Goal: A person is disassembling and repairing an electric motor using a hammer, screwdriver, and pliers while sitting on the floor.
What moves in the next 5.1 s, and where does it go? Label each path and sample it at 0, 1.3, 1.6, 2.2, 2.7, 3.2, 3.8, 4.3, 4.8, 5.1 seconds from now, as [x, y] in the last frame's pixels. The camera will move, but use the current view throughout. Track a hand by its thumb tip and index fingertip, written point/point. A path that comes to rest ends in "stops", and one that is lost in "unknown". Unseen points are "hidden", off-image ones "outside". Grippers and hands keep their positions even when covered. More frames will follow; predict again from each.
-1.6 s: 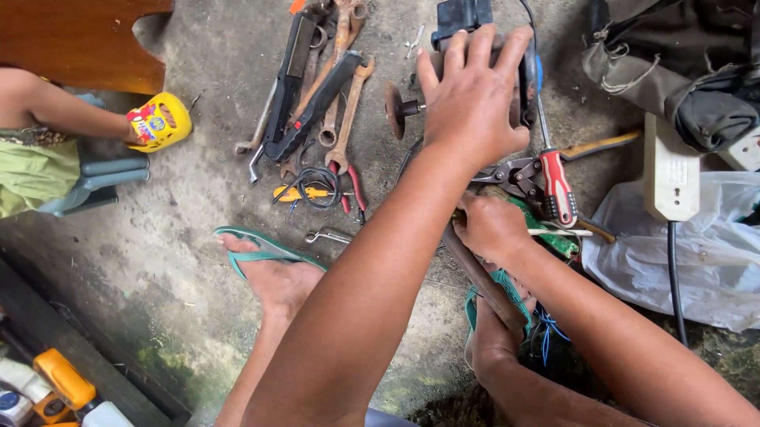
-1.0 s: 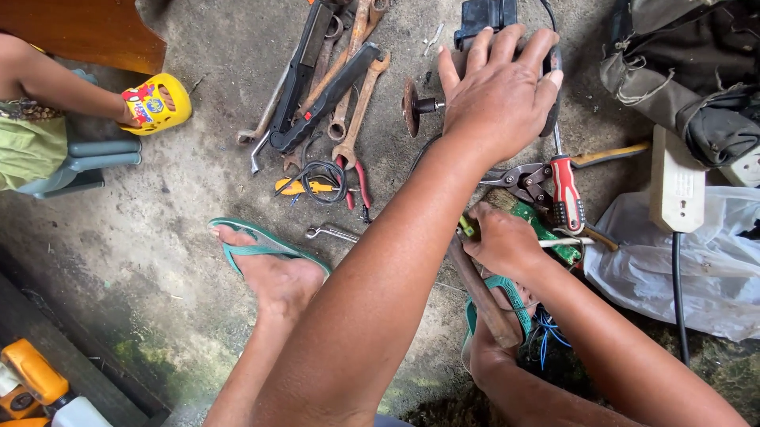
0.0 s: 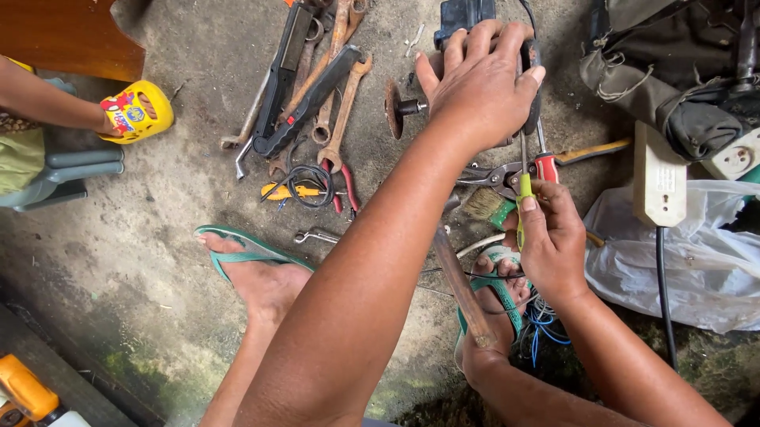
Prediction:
lime-green handled screwdriver: [525, 184] [519, 151] [519, 150] [518, 148] [520, 148] [523, 144] [526, 143] [522, 144] [532, 128] [519, 136]
black round motor fan: [532, 89] [532, 92] [532, 91] [532, 90] [530, 88] [527, 78] [534, 82] [535, 78] [536, 68] [527, 75]
left hand: [529, 70]/[524, 34] [529, 63]/[524, 37] [532, 64]/[524, 42] [530, 59]/[519, 36] [529, 55]/[520, 34] [548, 99]/[527, 32] [530, 125]/[533, 24] [529, 123]/[531, 23] [537, 106]/[524, 9] [523, 118]/[518, 18]
right hand: [526, 202]/[524, 187] [522, 165]/[516, 155] [520, 165]/[515, 157] [520, 164]/[515, 155] [523, 165]/[515, 153] [527, 158]/[511, 160] [527, 154]/[513, 158] [523, 157]/[509, 156] [534, 142]/[519, 154] [524, 151]/[509, 145]

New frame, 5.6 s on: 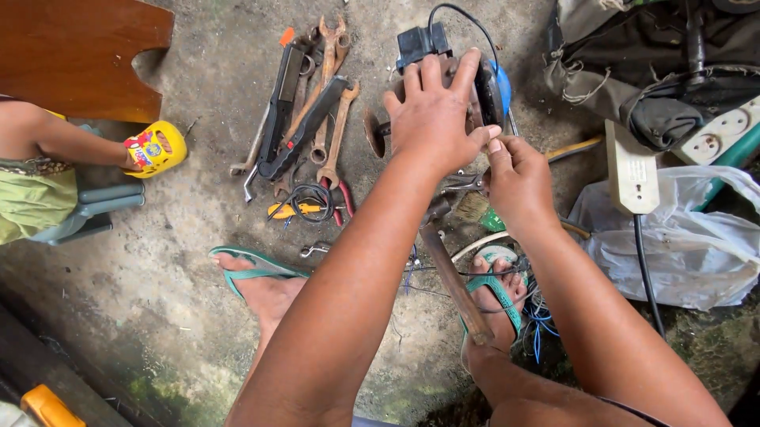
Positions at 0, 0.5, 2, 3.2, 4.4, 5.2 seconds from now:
lime-green handled screwdriver: hidden hidden [490, 107] [485, 102] [599, 66] [697, 65]
rusty electric motor: [435, 104] [439, 112] [419, 116] stops
black round motor fan: [489, 94] [490, 98] [622, 62] [622, 62] [622, 62] [619, 83]
left hand: [485, 132]/[473, 51] [487, 127]/[475, 53] [457, 154]/[449, 73] [462, 157]/[452, 77] [464, 157]/[457, 77] [451, 155]/[417, 96]
right hand: [495, 147]/[483, 149] [495, 146]/[482, 147] [468, 120]/[467, 112] [464, 114]/[470, 121] [563, 66]/[575, 57] [649, 83]/[668, 69]

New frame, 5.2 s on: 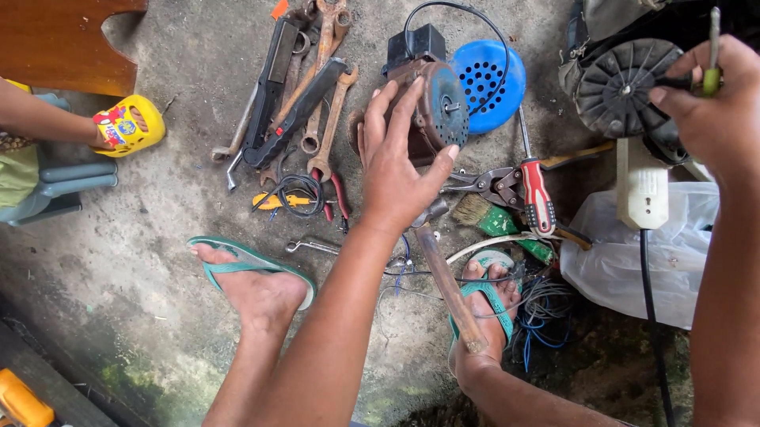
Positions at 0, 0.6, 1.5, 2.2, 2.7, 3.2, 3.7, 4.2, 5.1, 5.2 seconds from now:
lime-green handled screwdriver: [710, 77] [511, 243] [444, 302] [467, 291] [485, 303] [471, 288] [457, 295] [458, 294] [468, 317] [466, 320]
rusty electric motor: [422, 109] [409, 126] stops
black round motor fan: [629, 89] [434, 252] [379, 309] [364, 302] [371, 306] [392, 297] [394, 303] [397, 312] [403, 301] [404, 300]
left hand: [450, 152]/[419, 84] [430, 267]/[428, 247] [395, 314]/[384, 286] [376, 305]/[368, 278] [388, 304]/[376, 273] [395, 294]/[387, 269] [397, 300]/[389, 274] [407, 313]/[400, 286] [438, 344]/[396, 284] [420, 322]/[401, 286]
right hand: [658, 92]/[681, 78] [474, 249]/[473, 237] [410, 292]/[406, 289] [432, 297]/[424, 268] [448, 294]/[412, 263] [443, 292]/[424, 268] [427, 297]/[426, 284] [429, 302]/[430, 289] [439, 284]/[443, 289] [438, 285]/[443, 292]

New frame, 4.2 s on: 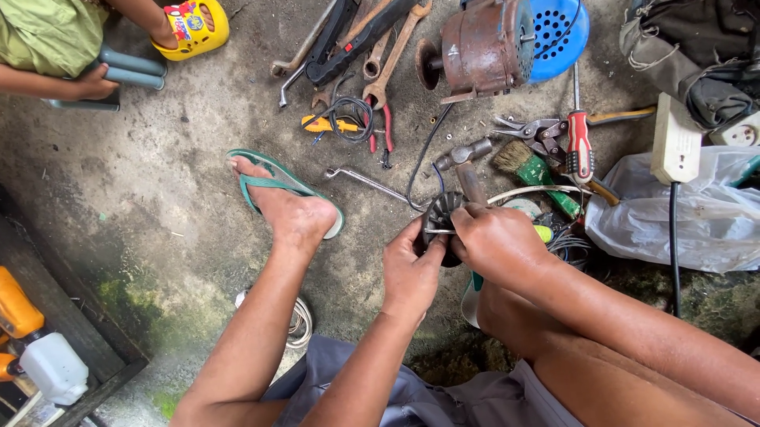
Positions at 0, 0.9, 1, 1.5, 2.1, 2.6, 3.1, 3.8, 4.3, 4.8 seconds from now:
lime-green handled screwdriver: [493, 232] [503, 252] [502, 254] [497, 225] [484, 236] [491, 244] [507, 236] [482, 234] [489, 231] [490, 237]
black round motor fan: [446, 228] [452, 221] [451, 224] [412, 211] [418, 214] [429, 212] [426, 208] [420, 209] [419, 207] [426, 212]
left hand: [446, 240]/[442, 215] [477, 268]/[440, 210] [451, 258]/[443, 214] [407, 226]/[408, 220] [418, 225]/[420, 221] [427, 227]/[426, 226] [429, 225]/[423, 216] [416, 227]/[412, 207] [413, 228]/[411, 204] [426, 228]/[422, 208]
right hand: [462, 239]/[465, 228] [477, 220]/[481, 225] [477, 219]/[480, 227] [484, 231]/[481, 221] [465, 237]/[454, 225] [460, 233]/[454, 231] [476, 227]/[450, 203] [464, 230]/[447, 220] [457, 225]/[445, 214] [458, 236]/[459, 223]

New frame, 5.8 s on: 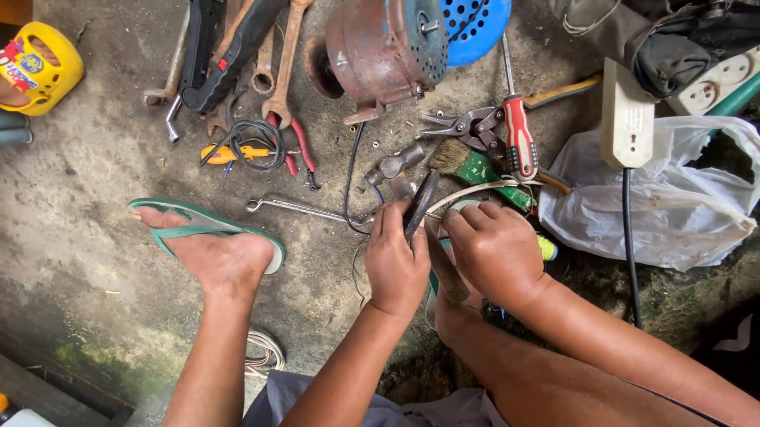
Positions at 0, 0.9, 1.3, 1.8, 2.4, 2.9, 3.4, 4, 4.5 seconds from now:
lime-green handled screwdriver: [493, 234] [501, 222] [542, 210] [556, 177] [555, 177] [387, 172] [432, 179] [488, 77] [466, 74]
black round motor fan: [420, 204] [424, 194] [384, 217] [339, 249] [337, 256] [319, 255] [338, 222] [346, 193] [360, 159]
red and white handled screwdriver: [515, 114] [515, 114] [515, 114] [515, 114] [526, 106] [565, 90] stops
left hand: [418, 226]/[414, 204] [427, 204]/[413, 193] [392, 219]/[378, 212] [339, 258]/[334, 249] [341, 262]/[335, 252] [325, 259]/[315, 255] [335, 238]/[331, 228] [343, 217]/[339, 204] [356, 187]/[349, 171]
right hand: [455, 234]/[449, 222] [472, 222]/[476, 215] [508, 192]/[511, 191] [523, 165]/[543, 148] [547, 155]/[559, 136] [356, 189]/[356, 189] [399, 177]/[393, 172] [472, 33]/[472, 24] [450, 23]/[447, 20]

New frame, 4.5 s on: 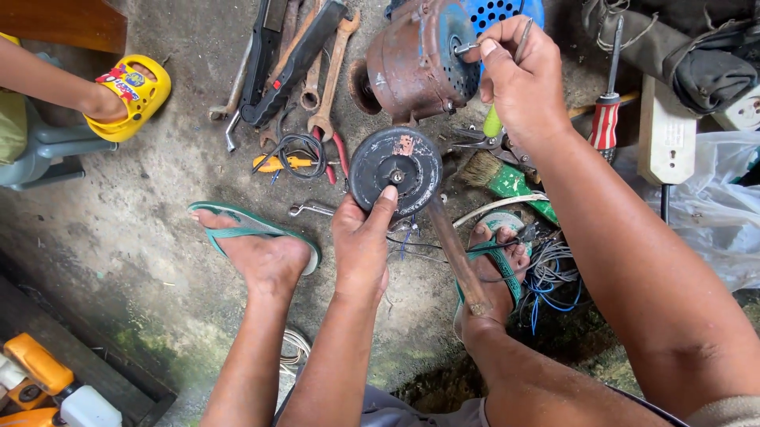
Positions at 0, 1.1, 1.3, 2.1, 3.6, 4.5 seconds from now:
lime-green handled screwdriver: [502, 95] [513, 67] [520, 65] [476, 199] [406, 220] [428, 193]
black round motor fan: [395, 172] [410, 174] [411, 175] [414, 187] [375, 217] [392, 191]
left hand: [390, 198]/[384, 183] [404, 200]/[400, 188] [406, 200]/[401, 189] [413, 206]/[412, 208] [381, 226]/[383, 231] [394, 200]/[378, 192]
right hand: [488, 47]/[485, 44] [480, 50]/[475, 44] [487, 42]/[485, 42] [435, 200]/[436, 196] [387, 220]/[381, 219] [408, 199]/[406, 198]

